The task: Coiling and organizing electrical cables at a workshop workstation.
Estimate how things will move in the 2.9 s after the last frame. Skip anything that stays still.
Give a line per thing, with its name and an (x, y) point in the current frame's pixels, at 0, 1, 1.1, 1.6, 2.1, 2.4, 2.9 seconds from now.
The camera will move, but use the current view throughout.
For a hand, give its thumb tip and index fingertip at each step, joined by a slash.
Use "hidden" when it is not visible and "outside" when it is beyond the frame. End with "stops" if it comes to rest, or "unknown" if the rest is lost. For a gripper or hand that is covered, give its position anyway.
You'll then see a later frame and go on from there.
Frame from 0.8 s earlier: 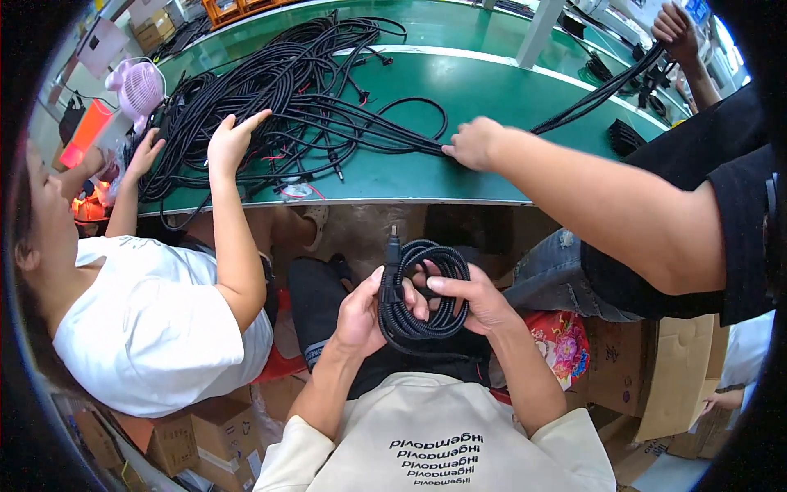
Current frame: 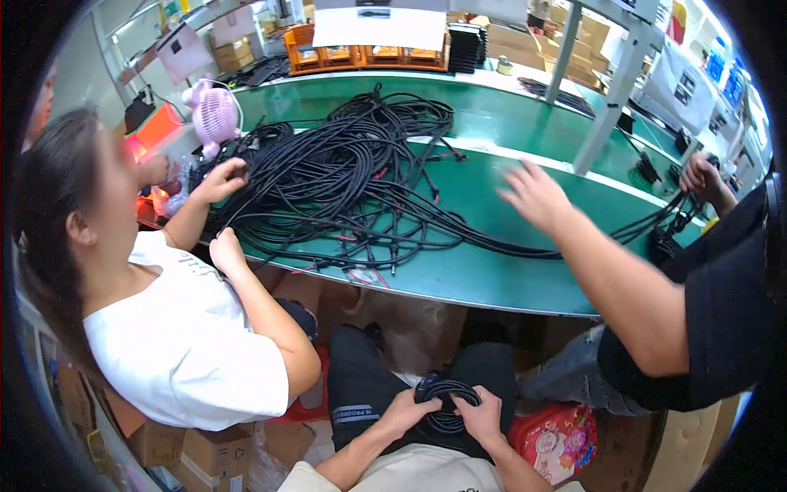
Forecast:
coiled black cable: (446, 405) (508, 372) (514, 379) (509, 403) (494, 379) (485, 351) (516, 358)
left hand: (441, 400)/(441, 398) (497, 384)/(499, 345) (509, 388)/(516, 348) (523, 404)/(525, 392) (501, 372)/(494, 358) (429, 307)/(438, 302) (393, 366)/(399, 363)
right hand: (454, 396)/(457, 398) (514, 382)/(541, 337) (528, 382)/(537, 345) (523, 422)/(535, 385) (494, 378)/(502, 369) (524, 322)/(505, 335) (561, 331)/(539, 339)

